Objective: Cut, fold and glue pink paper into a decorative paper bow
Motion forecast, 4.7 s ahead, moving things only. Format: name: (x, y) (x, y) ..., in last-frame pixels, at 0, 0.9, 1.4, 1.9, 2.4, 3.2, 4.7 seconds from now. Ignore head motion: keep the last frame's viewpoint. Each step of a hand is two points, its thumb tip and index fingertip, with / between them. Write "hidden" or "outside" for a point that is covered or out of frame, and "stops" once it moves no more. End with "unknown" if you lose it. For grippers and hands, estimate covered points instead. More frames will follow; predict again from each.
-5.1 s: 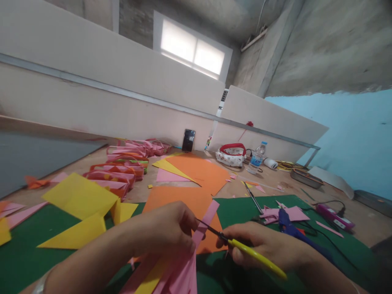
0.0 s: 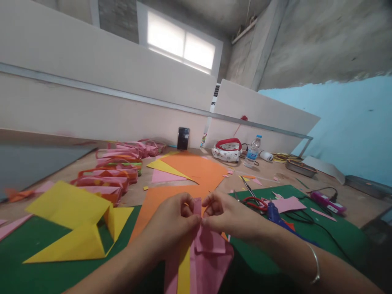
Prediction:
pink folded paper craft with yellow stripe: (196, 257) (194, 257) (195, 256) (200, 256) (196, 257) (196, 261) (203, 250)
left hand: (196, 221)/(196, 217) (200, 223)/(198, 220) (203, 228)/(202, 219) (200, 237)/(202, 217) (198, 236)/(205, 218) (198, 245)/(199, 220) (203, 211)/(200, 208)
right hand: (204, 224)/(202, 212) (200, 215)/(202, 209) (205, 214)/(205, 216) (206, 213)/(200, 220) (206, 214)/(201, 223) (206, 216)/(199, 228) (205, 215)/(202, 203)

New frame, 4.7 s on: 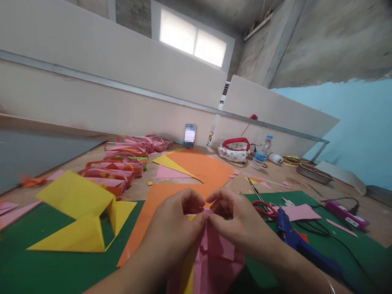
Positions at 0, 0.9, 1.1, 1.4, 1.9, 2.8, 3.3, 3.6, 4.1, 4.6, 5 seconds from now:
pink folded paper craft with yellow stripe: (205, 257) (210, 260) (211, 262) (211, 261) (212, 257) (205, 214) (204, 206) (199, 201) (197, 192) (201, 198) (202, 195)
left hand: (207, 213)/(203, 209) (201, 216)/(202, 222) (200, 217)/(204, 225) (203, 220)/(206, 230) (207, 212)/(209, 217) (196, 180)/(198, 188) (202, 197)/(194, 182) (198, 190)/(194, 178) (195, 192)/(185, 170) (194, 206)/(197, 179) (203, 197)/(194, 181)
right hand: (209, 217)/(206, 205) (212, 218)/(213, 224) (213, 221)/(216, 229) (217, 227)/(224, 235) (221, 218)/(222, 228) (219, 206)/(214, 181) (213, 206)/(206, 187) (207, 214)/(198, 200) (217, 195)/(221, 172) (214, 199)/(215, 195) (219, 191)/(221, 178)

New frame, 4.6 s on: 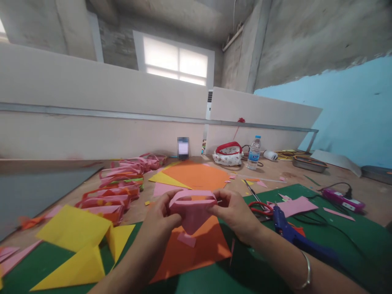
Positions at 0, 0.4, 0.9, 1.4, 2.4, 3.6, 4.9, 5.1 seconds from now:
pink folded paper craft with yellow stripe: (193, 210) (194, 207) (187, 199) (194, 201) (201, 207) (205, 245) (207, 251) (206, 251)
blue hot glue gun: (288, 231) (288, 231) (288, 231) (288, 231) (288, 231) (283, 231) (247, 263) (247, 261)
left hand: (185, 219)/(188, 192) (193, 208)/(186, 194) (189, 199)/(184, 192) (192, 197)/(188, 202) (199, 208)/(197, 207) (205, 213)/(204, 227) (208, 224)/(208, 224) (206, 223)/(206, 224)
right hand: (205, 208)/(207, 204) (209, 200)/(211, 186) (213, 196)/(229, 214) (203, 205)/(212, 218) (213, 201)/(213, 196) (293, 244)/(273, 217) (258, 258)/(260, 260) (261, 260)/(254, 256)

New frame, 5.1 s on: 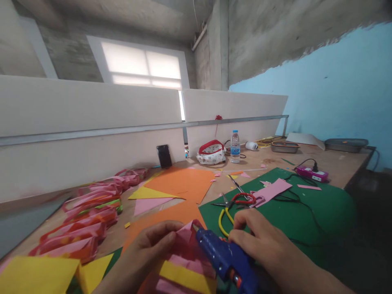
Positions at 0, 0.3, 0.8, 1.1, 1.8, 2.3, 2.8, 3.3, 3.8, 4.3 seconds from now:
pink folded paper craft with yellow stripe: (186, 261) (186, 260) (190, 271) (190, 273) (192, 267) (202, 227) (181, 236) (175, 230) (169, 224) (175, 213)
blue hot glue gun: (225, 259) (241, 210) (200, 215) (197, 220) (206, 208) (228, 191) (231, 200) (254, 199) (271, 198) (271, 198)
left hand: (183, 233)/(186, 233) (183, 230)/(183, 231) (190, 240)/(194, 250) (191, 239)/(186, 266) (182, 229)/(183, 216) (184, 231)/(193, 219) (173, 218)/(175, 210) unknown
right hand: (241, 253)/(234, 251) (229, 236)/(225, 221) (203, 238)/(200, 231) (197, 245)/(197, 236) (199, 236)/(202, 229) (213, 206)/(215, 206) (223, 222)/(224, 208) (240, 202)/(226, 193) (184, 215)/(182, 220) (189, 204)/(195, 212)

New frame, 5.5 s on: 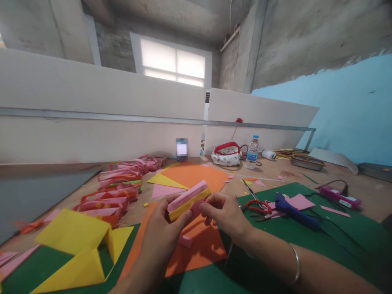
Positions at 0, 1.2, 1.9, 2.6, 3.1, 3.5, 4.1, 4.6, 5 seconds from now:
pink folded paper craft with yellow stripe: (189, 202) (198, 203) (191, 197) (200, 200) (200, 199) (191, 201) (191, 203) (193, 201) (188, 196)
left hand: (194, 204)/(186, 197) (194, 212)/(190, 217) (191, 209)/(188, 215) (197, 215)/(187, 189) (202, 221)/(185, 189) (199, 213)/(195, 200) (206, 218)/(204, 209) (202, 213)/(201, 207) (197, 207)/(195, 200)
right hand: (198, 204)/(204, 211) (203, 210)/(208, 207) (205, 205)/(209, 194) (201, 210)/(201, 204) (206, 206)/(202, 207) (204, 210)/(197, 197) (199, 217)/(194, 196) (218, 201)/(205, 188) (229, 185)/(224, 179)

